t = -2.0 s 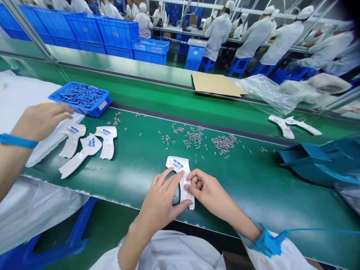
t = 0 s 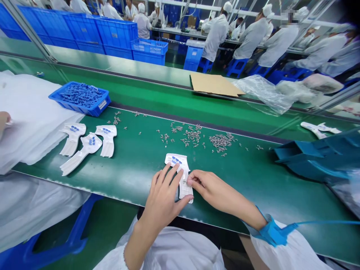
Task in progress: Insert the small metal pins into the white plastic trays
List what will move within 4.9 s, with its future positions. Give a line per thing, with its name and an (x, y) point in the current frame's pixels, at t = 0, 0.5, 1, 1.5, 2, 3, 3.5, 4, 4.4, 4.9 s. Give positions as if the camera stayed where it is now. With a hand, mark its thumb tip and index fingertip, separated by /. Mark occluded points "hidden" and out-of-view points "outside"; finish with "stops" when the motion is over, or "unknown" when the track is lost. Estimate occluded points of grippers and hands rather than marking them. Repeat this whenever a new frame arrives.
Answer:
white plastic tray with blue print: (182, 174) (182, 174) (181, 173) (181, 172) (206, 112) (245, 105) stops
white plastic tray with blue print: (108, 138) (108, 138) (108, 138) (108, 138) (104, 136) (189, 171) (190, 173) (186, 174) stops
left hand: (189, 195)/(185, 171) (190, 196)/(185, 172) (190, 196)/(185, 172) (189, 195)/(185, 171) (120, 155)/(113, 145) (190, 191)/(198, 180) (186, 187)/(190, 186) (192, 197)/(188, 176) stops
right hand: (190, 179)/(190, 186) (190, 178)/(190, 186) (190, 178)/(191, 186) (185, 179)/(188, 169) (206, 115)/(209, 111) (198, 171)/(195, 174) (187, 180)/(187, 186) (187, 179)/(190, 186) (187, 179)/(190, 186) (190, 176)/(192, 178)

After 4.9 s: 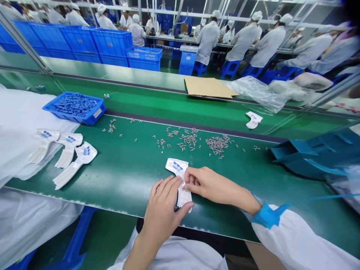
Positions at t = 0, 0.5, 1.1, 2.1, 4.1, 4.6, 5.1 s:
white plastic tray with blue print: (182, 179) (183, 179) (180, 178) (182, 179) (207, 106) (280, 118) (280, 118)
white plastic tray with blue print: (78, 162) (78, 162) (78, 162) (78, 162) (76, 163) (126, 171) (173, 180)
left hand: (190, 202)/(184, 181) (189, 202)/(184, 181) (185, 197)/(188, 193) (190, 205)/(185, 180) (85, 175)/(83, 167) unknown
right hand: (188, 182)/(189, 183) (200, 148)/(198, 146) (190, 192)/(184, 186) (187, 188)/(192, 194) (203, 112)/(203, 116) (195, 152)/(191, 148) (195, 149)/(193, 151)

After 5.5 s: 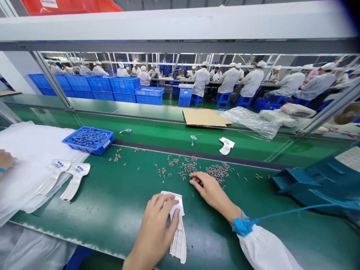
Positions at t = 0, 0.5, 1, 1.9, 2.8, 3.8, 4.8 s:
left hand: (176, 209)/(181, 204) (191, 184)/(192, 184) (186, 179)/(191, 179) (179, 211)/(178, 205) (183, 246)/(177, 215) stops
right hand: (192, 180)/(190, 178) (191, 181)/(189, 179) (194, 180)/(189, 173) (181, 207)/(180, 212) (179, 225)/(182, 234) (178, 223)/(182, 233) (179, 227)/(180, 226)

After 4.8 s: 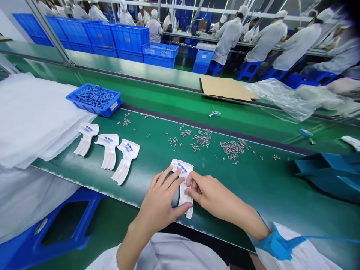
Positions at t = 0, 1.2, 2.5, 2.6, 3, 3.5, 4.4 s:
white plastic tray with blue print: (186, 184) (186, 184) (185, 184) (185, 184) (184, 185) (183, 184) (305, 126)
white plastic tray with blue print: (126, 160) (126, 160) (126, 160) (126, 160) (126, 160) (126, 160) (167, 173)
left hand: (189, 203)/(187, 180) (184, 196)/(186, 179) (190, 208)/(186, 183) (190, 209)/(186, 183) (191, 209)/(186, 183) (190, 208)/(186, 183) (167, 195)/(173, 184)
right hand: (187, 190)/(188, 189) (220, 171)/(215, 169) (190, 190)/(193, 196) (190, 192)/(194, 199) (190, 192)/(194, 197) (185, 193)/(192, 185) (224, 147)/(222, 149)

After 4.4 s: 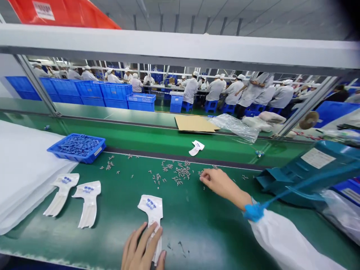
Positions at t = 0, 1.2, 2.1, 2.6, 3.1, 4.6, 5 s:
white plastic tray with blue print: (154, 218) (179, 225) (181, 223) (180, 224) (176, 224) (196, 147) (212, 160)
white plastic tray with blue print: (89, 200) (89, 200) (89, 200) (89, 200) (89, 200) (92, 203) (147, 217)
left hand: (156, 247)/(161, 229) (189, 251)/(183, 219) (187, 248)/(183, 217) (186, 248)/(183, 219) (188, 251)/(183, 219) (101, 230)/(102, 212) (158, 265)/(161, 240)
right hand: (201, 177)/(201, 179) (187, 232)/(187, 241) (216, 196)/(212, 192) (200, 214)/(202, 219) (187, 234)/(191, 239) (194, 145)/(194, 146) (182, 183)/(178, 181)

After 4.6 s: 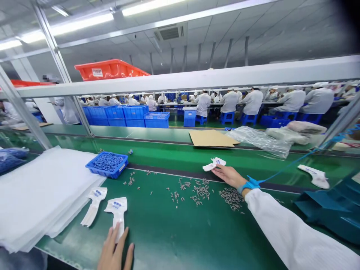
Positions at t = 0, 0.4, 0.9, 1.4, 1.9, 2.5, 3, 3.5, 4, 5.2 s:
white plastic tray with blue print: (214, 164) (230, 178) stops
white plastic tray with blue print: (118, 215) (168, 236) (192, 235) (191, 231) (191, 231) (192, 233) stops
left hand: (125, 245)/(127, 225) outside/(184, 265) outside (198, 264)/(203, 260) (190, 253)/(195, 247) (201, 267)/(194, 236) (201, 268)/(193, 237) (201, 266)/(193, 236) outside/(197, 237) outside/(196, 239)
right hand: (212, 162)/(212, 162) (203, 202)/(198, 199) (201, 213)/(199, 216) (195, 256)/(198, 255) (194, 240)/(196, 251) (197, 241)/(198, 249) (197, 232)/(199, 238) (207, 210)/(202, 211) (198, 245)/(195, 240) (200, 243)/(195, 241)

